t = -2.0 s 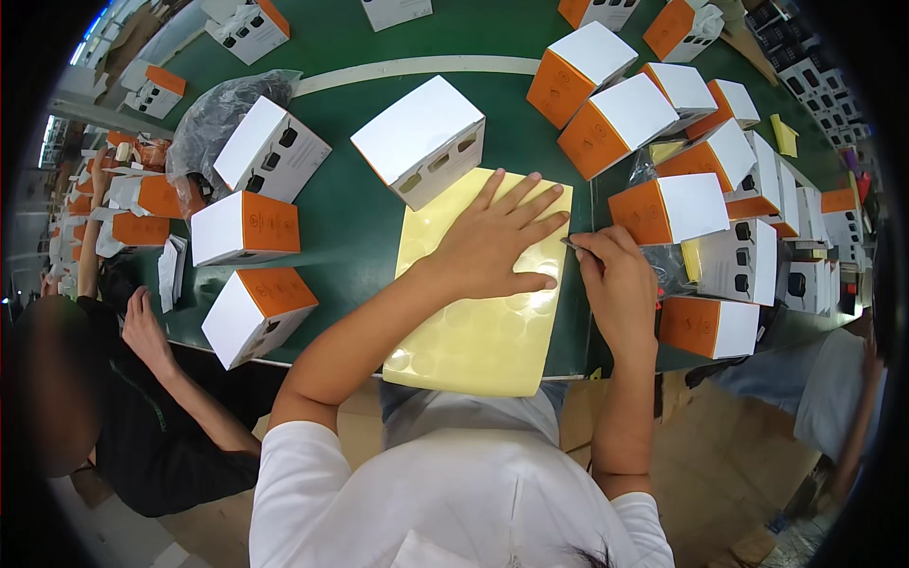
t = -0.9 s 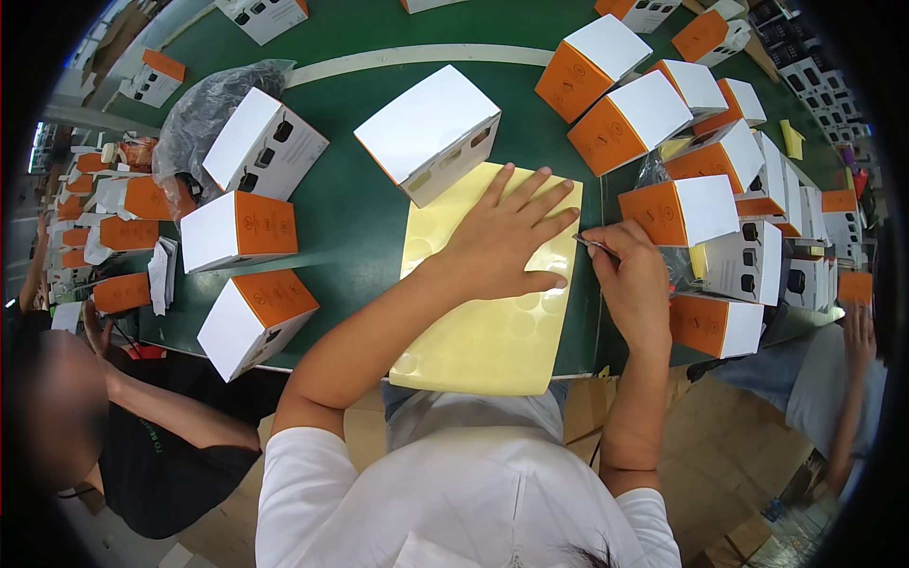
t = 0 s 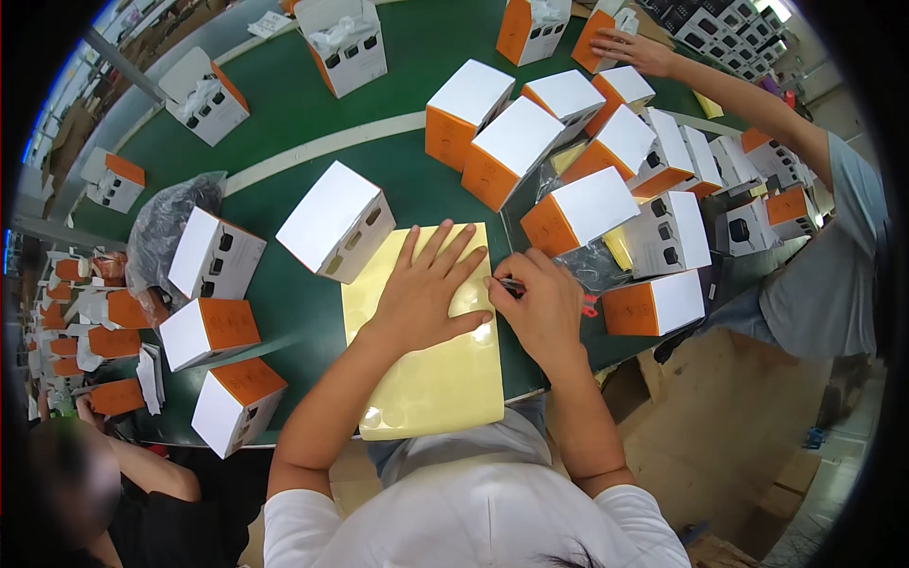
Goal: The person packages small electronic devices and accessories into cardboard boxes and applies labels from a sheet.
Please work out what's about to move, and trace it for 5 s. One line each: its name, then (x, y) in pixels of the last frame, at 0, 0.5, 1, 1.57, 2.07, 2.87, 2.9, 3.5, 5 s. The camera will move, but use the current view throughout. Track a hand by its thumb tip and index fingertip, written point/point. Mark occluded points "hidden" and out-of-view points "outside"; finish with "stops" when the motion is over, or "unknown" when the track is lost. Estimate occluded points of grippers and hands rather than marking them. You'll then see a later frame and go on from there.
red utility knife: (517, 288) hidden hidden (551, 343) (519, 327) (548, 359) (544, 357) (506, 333) (514, 339)
clear round sticker: (490, 283) (666, 360) (646, 380) (500, 353) (452, 333) (482, 350) (477, 349) (444, 335) (448, 346)
white and orange box: (337, 222) (337, 222) (337, 222) (397, 282) (417, 298) (392, 291) (394, 292) (424, 307) hidden
left hand: (489, 316)/(484, 250) (568, 252)/(574, 193) (357, 222)/(328, 177) (330, 285)/(342, 244) (349, 299)/(369, 267) (335, 299)/(355, 268) (332, 300)/(353, 268) (359, 312)/(383, 283) unknown
right hand: (498, 284)/(508, 282) (667, 373)/(688, 367) (654, 387)/(671, 378) (513, 353)/(532, 344) (469, 334)/(488, 326) (494, 359)/(513, 354) (494, 360)/(513, 355) (462, 338)/(482, 330) (464, 348)/(482, 337)

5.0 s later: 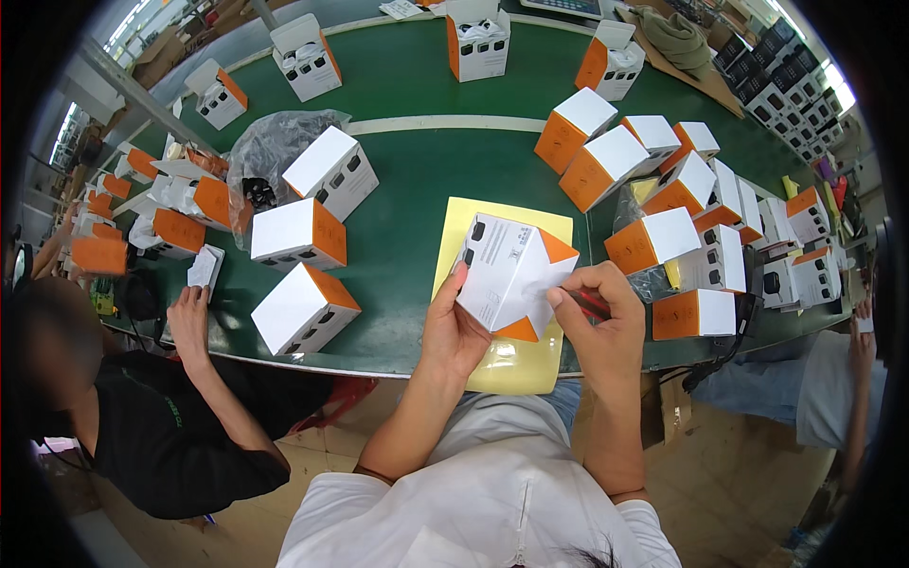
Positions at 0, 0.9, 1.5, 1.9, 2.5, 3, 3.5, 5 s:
red utility knife: (591, 302) (653, 310) (599, 282) (564, 264) stops
white and orange box: hidden (524, 286) (494, 285) (482, 300) (687, 419) (647, 325) (649, 329) (653, 300)
white and orange box: (477, 45) (477, 45) (477, 45) (477, 45) (477, 45) (477, 45) (477, 45) (526, 265)
right hand: (553, 297)/(570, 291) (547, 280)/(592, 260) (539, 250)/(559, 251) (510, 323)/(533, 239) (723, 422)/(727, 404) (636, 351)/(688, 334) (642, 354)/(677, 362) (546, 352)/(592, 316)

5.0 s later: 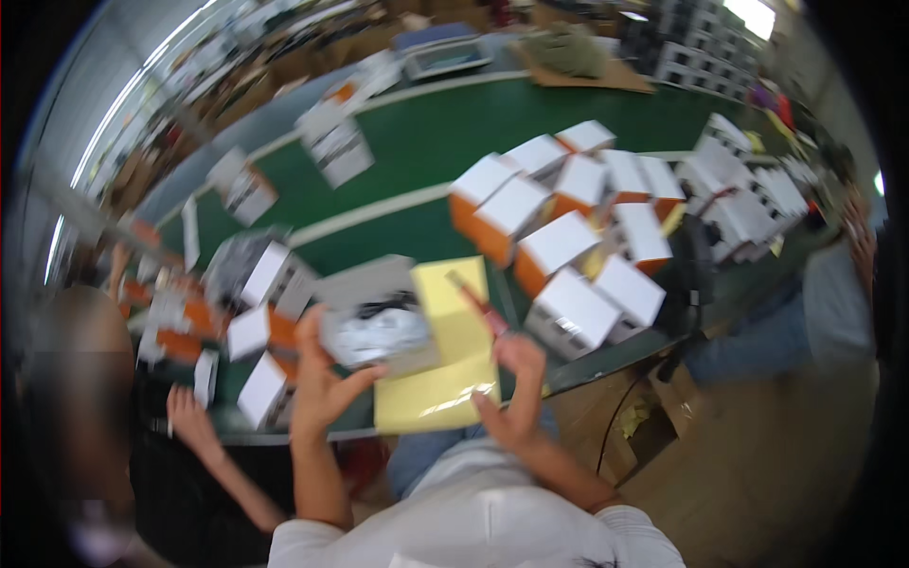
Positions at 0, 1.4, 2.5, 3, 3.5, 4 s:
white and orange box: (376, 324) (400, 388) stops
left hand: (384, 371)/(325, 305) (411, 408)/(414, 380) (410, 416)/(402, 404) (401, 415)/(402, 409) (399, 414)/(402, 402) (406, 413)/(391, 405)
right hand: (476, 390)/(503, 348) (445, 402)/(420, 373) (451, 403)/(427, 386) stops

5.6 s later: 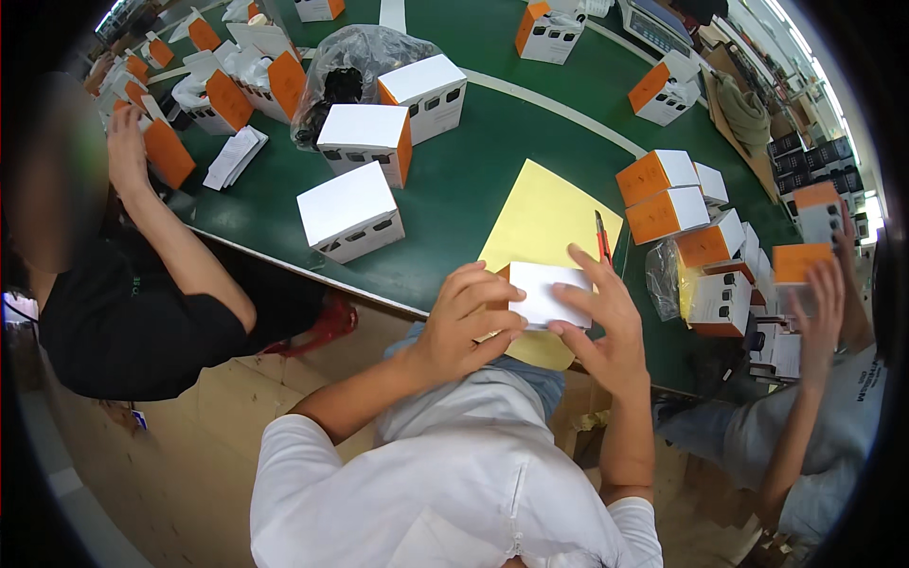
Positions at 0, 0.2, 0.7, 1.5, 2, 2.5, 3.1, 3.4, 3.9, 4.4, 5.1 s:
white and orange box: (544, 295) (535, 291) (532, 292) (542, 296) (542, 287) (546, 287) (523, 285) (516, 284) (535, 269) (552, 271) (527, 160)
left hand: (512, 334)/(521, 323) (510, 322)/(498, 306) (523, 332)/(515, 324) (506, 327)/(516, 323) (504, 315)/(507, 310) (508, 317)/(514, 306) (517, 323)/(516, 249) (524, 323)/(525, 242) (529, 305)/(535, 286) (511, 303)/(513, 291) (511, 187)/(508, 134)
right hand: (551, 331)/(557, 292) (550, 323)/(553, 286) (558, 325)/(545, 293) (534, 330)/(537, 312) (536, 323)/(551, 295) (539, 322)/(561, 294) (530, 316)/(535, 278) (538, 313)/(533, 282) (552, 317)/(559, 279) (544, 315)/(555, 281) (565, 313)/(618, 262)

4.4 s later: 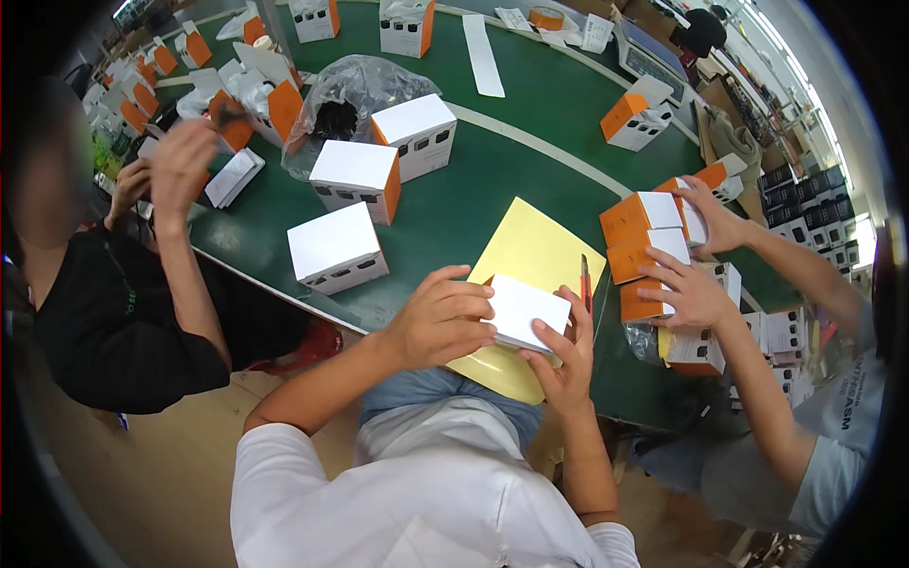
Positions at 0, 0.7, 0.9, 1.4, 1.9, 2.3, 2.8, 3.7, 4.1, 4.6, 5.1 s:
white and orange box: (527, 314) (507, 206) (478, 181) (464, 174) stops
white and orange box: (636, 118) (636, 118) (636, 118) (641, 136) (641, 81) (462, 221) (462, 318) (491, 293) (514, 295) (509, 276) (525, 272)
white and orange box: (720, 177) (720, 177) (720, 177) (720, 177) (725, 206) (715, 162) (528, 131) stops
white and orange box: (639, 216) (639, 216) (639, 216) (639, 216) (639, 216) (639, 216) (639, 216) (703, 257) (717, 307) (724, 311) (724, 311)
left hand: (487, 342)/(489, 331) (492, 231)/(492, 179) (494, 187)/(497, 138) (639, 153)/(624, 108) (648, 126)/(620, 59) (476, 293)/(377, 180) (467, 379)/(408, 265) (491, 339)/(455, 255) (509, 339)/(479, 254) (486, 316)/(479, 246) (535, 337)/(543, 301)
right hand: (520, 353)/(530, 322) (540, 352)/(594, 304) (551, 354)/(577, 321) (558, 373)/(568, 355) (719, 208)/(738, 202) (729, 170)/(733, 164) (545, 156)/(541, 139) (653, 250)/(752, 269) (712, 297)/(746, 307) (579, 316)/(595, 299) (550, 311)/(560, 288)

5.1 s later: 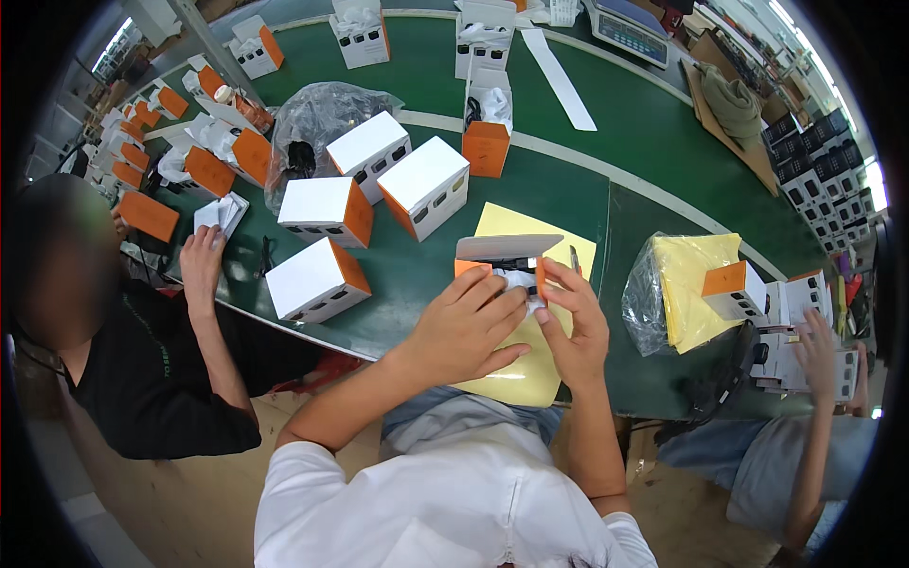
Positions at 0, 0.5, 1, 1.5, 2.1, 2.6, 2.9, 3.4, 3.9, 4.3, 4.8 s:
red utility knife: (577, 263) (577, 263) (577, 263) (577, 263) (577, 263) (577, 263) (577, 263) hidden hidden hidden (576, 335)
white and orange box: (503, 277) (506, 281) (509, 287) (502, 293) (498, 292) (500, 294) (499, 289) (532, 277) (538, 251) (532, 265) (485, 253)
left hand: (523, 341)/(525, 304) (494, 320)/(493, 315) (482, 298)/(500, 268) (485, 330)/(500, 291) (481, 325)/(496, 296) (482, 323)/(498, 298) (481, 321)/(495, 303) (527, 319)/(534, 280) (538, 295)/(554, 254) (544, 285)/(554, 245) (493, 292)/(494, 227)
right hand: (536, 313)/(542, 289) (526, 310)/(546, 246) (533, 316)/(528, 265) (533, 322)/(523, 281) (524, 331)/(514, 290) (532, 325)/(517, 295) (531, 319)/(513, 290) (542, 300)/(543, 280) (586, 259)/(608, 230) (607, 239)/(611, 239) (572, 334)/(579, 305)

